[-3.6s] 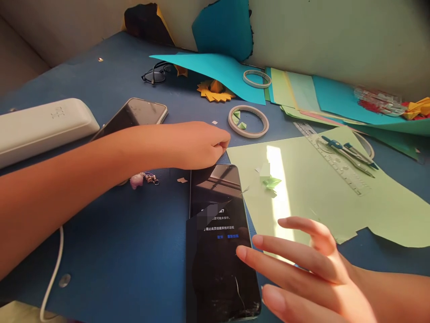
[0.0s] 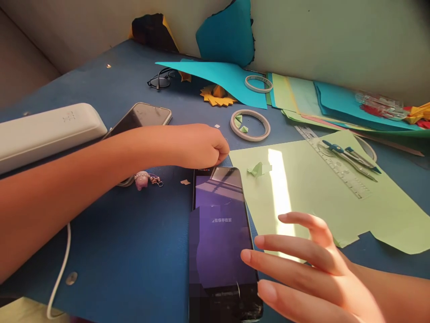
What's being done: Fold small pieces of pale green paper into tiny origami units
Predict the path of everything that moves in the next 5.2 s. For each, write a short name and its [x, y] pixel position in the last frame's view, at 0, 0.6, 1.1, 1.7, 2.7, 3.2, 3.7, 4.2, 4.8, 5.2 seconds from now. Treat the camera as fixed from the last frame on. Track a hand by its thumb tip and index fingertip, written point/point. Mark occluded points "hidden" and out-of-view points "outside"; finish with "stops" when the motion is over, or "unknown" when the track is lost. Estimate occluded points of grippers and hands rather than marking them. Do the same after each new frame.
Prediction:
black smartphone with cracked screen: [224, 243] [224, 243] [224, 243] [224, 243] [224, 243] [224, 243] [224, 243] [231, 272] [200, 164] [200, 164]
left hand: [208, 159]/[209, 167] [208, 159]/[208, 167] [209, 160]/[209, 167] [208, 160]/[206, 166] [210, 159]/[208, 165] [209, 160]/[209, 167] [245, 232]/[250, 227] outside/[265, 315] [218, 232]/[225, 231] [276, 260]/[282, 235]
right hand: [289, 312]/[262, 294] [292, 321]/[261, 299] [281, 321]/[254, 271] [261, 240]/[250, 189] [300, 307]/[260, 222] [288, 298]/[261, 216] [291, 184]/[290, 155] [299, 180]/[289, 161] [298, 179]/[284, 162] [285, 176]/[276, 158]

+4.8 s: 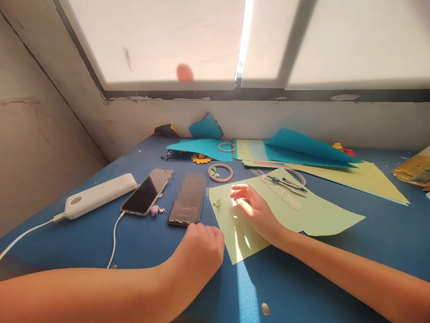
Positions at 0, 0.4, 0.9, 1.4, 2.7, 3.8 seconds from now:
small folded pale green paper piece: [217, 204] [217, 204] [217, 204] [217, 204] [246, 196] [238, 196]
left hand: [200, 238]/[205, 238] [233, 250]/[237, 235] [240, 247]/[243, 233] [230, 219]/[219, 227] [235, 202]/[241, 203] [238, 193]/[239, 197]
right hand: [238, 199]/[233, 191] [232, 198]/[229, 190] [224, 198]/[220, 181] [249, 187]/[245, 178] [242, 200]/[239, 185] [247, 210]/[236, 194]

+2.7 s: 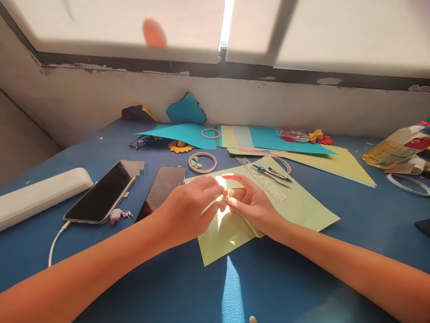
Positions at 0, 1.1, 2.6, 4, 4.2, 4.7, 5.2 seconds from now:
small folded pale green paper piece: [230, 193] [220, 194] [223, 197] [225, 200] [226, 200] [225, 200] [222, 204]
left hand: [217, 201]/[225, 201] [221, 191]/[222, 195] [220, 196]/[223, 199] [218, 203]/[227, 200] [217, 202]/[225, 201] [213, 205]/[226, 202] [212, 188]/[217, 190]
right hand: [225, 199]/[222, 179] [231, 210]/[218, 193] [230, 200]/[229, 200] [231, 199]/[232, 200] [233, 202]/[232, 203] [232, 201]/[230, 203] [232, 208]/[230, 208]

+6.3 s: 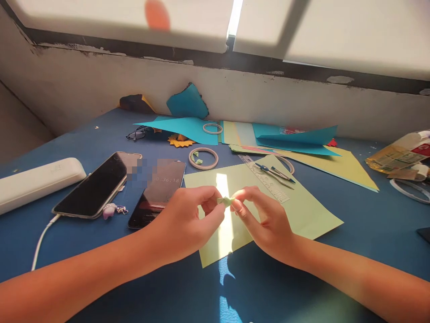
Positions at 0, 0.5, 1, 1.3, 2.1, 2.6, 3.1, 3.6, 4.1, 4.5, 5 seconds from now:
small folded pale green paper piece: [226, 201] [227, 199] [228, 200] [228, 202] [228, 200] [227, 199] [226, 198] [226, 194] stops
left hand: [227, 205]/[222, 220] [224, 204]/[223, 213] [228, 205]/[227, 215] [223, 206]/[227, 209] [228, 202]/[228, 210] [232, 204]/[231, 211] [232, 202]/[228, 212] [231, 197]/[228, 209] [233, 200]/[230, 207] [228, 195]/[223, 201] [232, 201]/[230, 204]
right hand: [237, 204]/[234, 208] [236, 206]/[234, 209] [237, 204]/[235, 204] [239, 208]/[230, 210] [236, 206]/[235, 202] [236, 203]/[233, 203] [233, 205]/[228, 197] [237, 205]/[230, 197] [230, 201]/[223, 197] [231, 198]/[227, 193] [234, 202]/[227, 195]

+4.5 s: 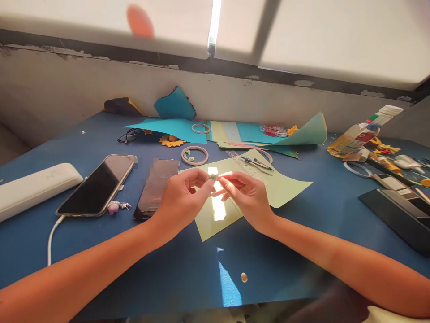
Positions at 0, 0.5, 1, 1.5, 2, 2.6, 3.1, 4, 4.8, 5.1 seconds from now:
small folded pale green paper piece: [214, 178] [216, 178] [220, 180] [220, 180] [219, 181] [221, 183] [218, 182] [221, 182] [224, 194] [219, 178]
left hand: [219, 180]/[215, 186] [221, 183]/[221, 187] [219, 187]/[218, 188] [219, 186]/[216, 190] [220, 183]/[217, 187] [218, 189]/[216, 191] [213, 187]/[215, 187] [218, 187]/[218, 188] [222, 198]/[226, 200] [213, 184]/[214, 188]
right hand: [221, 182]/[217, 180] [223, 185]/[218, 181] [222, 187]/[221, 179] [222, 185]/[223, 188] [223, 188]/[224, 193] [226, 181]/[223, 186] [226, 185]/[221, 184] [228, 186]/[225, 182] [234, 193]/[229, 184] [226, 192]/[225, 186]

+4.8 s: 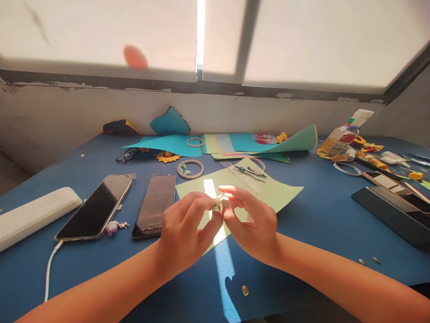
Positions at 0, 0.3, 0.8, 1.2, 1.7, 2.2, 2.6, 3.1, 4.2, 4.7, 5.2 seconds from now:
small folded pale green paper piece: [217, 206] [212, 191] [218, 194] [222, 194] [222, 200] [218, 204] [221, 201] [220, 205] [220, 197] stops
left hand: [216, 210]/[219, 211] [208, 197]/[209, 201] [216, 201]/[215, 204] [217, 205]/[218, 197] [221, 201]/[217, 214] [217, 201]/[205, 221] [214, 199]/[220, 201] [215, 201]/[219, 207] [211, 205]/[213, 210] [213, 210]/[217, 210] [208, 221]/[217, 214]
right hand: [227, 204]/[220, 196] [219, 204]/[218, 199] [219, 203]/[221, 201] [223, 202]/[227, 199] [225, 204]/[217, 206] [224, 211]/[219, 208] [224, 206]/[227, 203] [226, 207]/[226, 206] [230, 206]/[225, 203] [231, 210]/[227, 209] [232, 197]/[230, 198]

